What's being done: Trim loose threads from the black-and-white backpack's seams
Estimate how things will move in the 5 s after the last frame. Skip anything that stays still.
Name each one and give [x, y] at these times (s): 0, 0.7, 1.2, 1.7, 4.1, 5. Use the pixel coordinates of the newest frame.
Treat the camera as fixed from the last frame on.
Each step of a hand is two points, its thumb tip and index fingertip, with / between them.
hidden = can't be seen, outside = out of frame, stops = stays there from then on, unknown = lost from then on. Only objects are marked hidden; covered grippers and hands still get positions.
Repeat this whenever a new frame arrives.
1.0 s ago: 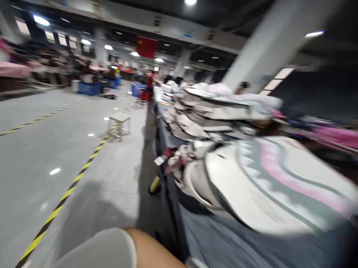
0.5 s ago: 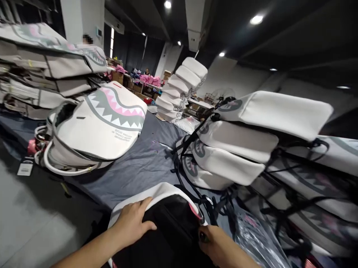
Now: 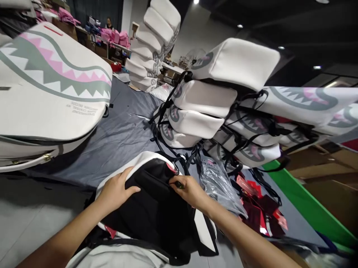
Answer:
white shark-print backpack with black back: [154, 208] [157, 207] [188, 194] [157, 137] [135, 104] [135, 104]
white shark-print backpack with black back: [53, 89] [53, 89] [53, 89] [53, 89] [111, 201] [111, 180]
green lighter: [179, 185] hidden hidden [182, 182] [173, 188] [154, 195]
left hand: [136, 185]/[134, 167] [137, 185]/[134, 167] [155, 187]/[159, 159] [162, 190]/[170, 178] [55, 188]/[67, 180] [154, 173]/[149, 163]
right hand: [173, 184]/[168, 186] [186, 188]/[179, 190] unknown

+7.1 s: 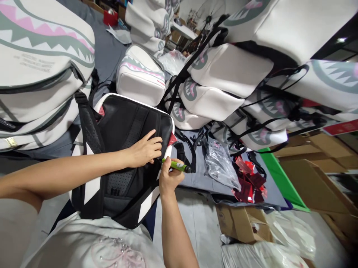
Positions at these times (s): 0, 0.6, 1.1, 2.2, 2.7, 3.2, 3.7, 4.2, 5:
white shark-print backpack with black back: [123, 160] [122, 159] [122, 160] [122, 163] [124, 172] [121, 213] [138, 195] [141, 190] [137, 185]
green lighter: [176, 165] [175, 162] [175, 158] [177, 160] [183, 167] outside [170, 186] [168, 181] [168, 148]
left hand: [154, 159]/[155, 155] [154, 159]/[155, 156] [154, 159]/[155, 156] [154, 159]/[155, 156] [157, 164]/[156, 156] [194, 213]/[177, 207] [155, 153]/[166, 133] [154, 157]/[169, 135] [151, 151]/[166, 131]
right hand: [168, 157]/[167, 161] [168, 155]/[167, 159] [169, 153]/[166, 157] [168, 154]/[166, 158] [174, 162]/[172, 166] [215, 211]/[230, 192] [166, 176]/[165, 170] [162, 173]/[161, 170] [153, 155]/[165, 142]

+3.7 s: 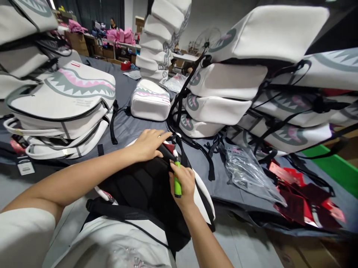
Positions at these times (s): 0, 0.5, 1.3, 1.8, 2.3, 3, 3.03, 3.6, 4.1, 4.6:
white shark-print backpack with black back: [151, 190] [155, 189] [151, 186] [150, 182] stops
green lighter: [177, 180] [177, 178] [177, 154] [183, 168] [174, 164] stops
right hand: [174, 173]/[171, 165] [171, 172]/[169, 168] [165, 161]/[174, 148] [176, 164]/[175, 160] [168, 164]/[164, 161] [169, 166]/[160, 160] stops

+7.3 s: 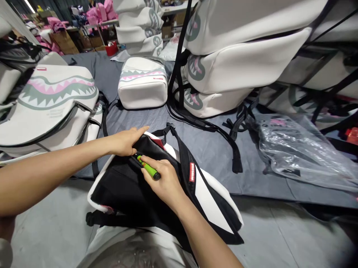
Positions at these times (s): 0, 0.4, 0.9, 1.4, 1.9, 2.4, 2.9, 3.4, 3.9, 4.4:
white shark-print backpack with black back: [159, 190] [160, 187] [158, 185] [158, 186] [160, 185] [162, 184] stops
green lighter: [148, 168] [148, 164] [149, 163] [148, 163] [152, 162] [150, 160] [150, 160] [149, 159] stops
right hand: [143, 168]/[138, 159] [144, 164]/[139, 155] [143, 163]/[139, 154] [143, 163]/[140, 155] [148, 163]/[146, 157] [150, 162]/[142, 156] [149, 162]/[141, 155] [153, 162]/[141, 156] stops

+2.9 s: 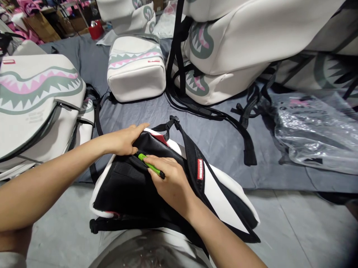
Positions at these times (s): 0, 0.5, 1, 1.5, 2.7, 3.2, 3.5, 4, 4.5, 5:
white shark-print backpack with black back: [167, 190] [167, 189] [167, 188] [167, 188] [166, 187] [167, 188] [166, 189] [166, 188] [164, 188] [150, 175]
green lighter: [151, 165] [149, 164] [148, 163] [148, 161] [151, 163] [152, 163] [153, 163] [148, 163] [146, 162] [226, 181]
left hand: [136, 150]/[148, 124] [135, 149]/[147, 124] [135, 149]/[148, 124] [135, 149]/[148, 124] [136, 149]/[148, 124] [137, 148]/[149, 124] [138, 148]/[149, 124] [137, 148]/[149, 124] [137, 147]/[148, 123] [137, 142]/[146, 124]
right hand: [150, 167]/[140, 161] [155, 167]/[140, 163] [153, 166]/[138, 162] [153, 165]/[139, 160] [148, 163]/[146, 156] [148, 161]/[144, 155] [148, 162]/[144, 156] [148, 163]/[143, 156] [148, 163]/[143, 155] [213, 179]/[210, 167]

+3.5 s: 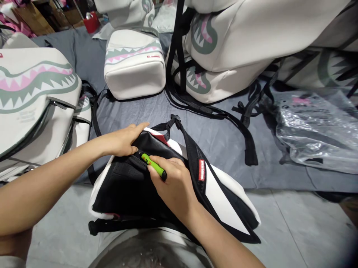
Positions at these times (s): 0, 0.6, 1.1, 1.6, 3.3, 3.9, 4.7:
white shark-print backpack with black back: [167, 190] [166, 189] [164, 189] [149, 175] [171, 167] [138, 241] [139, 214]
green lighter: [153, 165] [149, 165] [146, 164] [234, 189] hidden hidden hidden
small black card with pink logo: hidden hidden hidden hidden [333, 168] [225, 244] [156, 159]
left hand: [137, 149]/[148, 123] [137, 148]/[148, 123] [137, 147]/[148, 122] [136, 142]/[146, 122] [139, 140]/[145, 124] [242, 264]/[232, 233] [124, 171]/[114, 150]
right hand: [148, 164]/[143, 157] [148, 165]/[143, 157] [148, 164]/[143, 157] [219, 186]/[217, 173] [341, 172]/[345, 176] [293, 265]/[282, 251] [168, 160]/[162, 164]

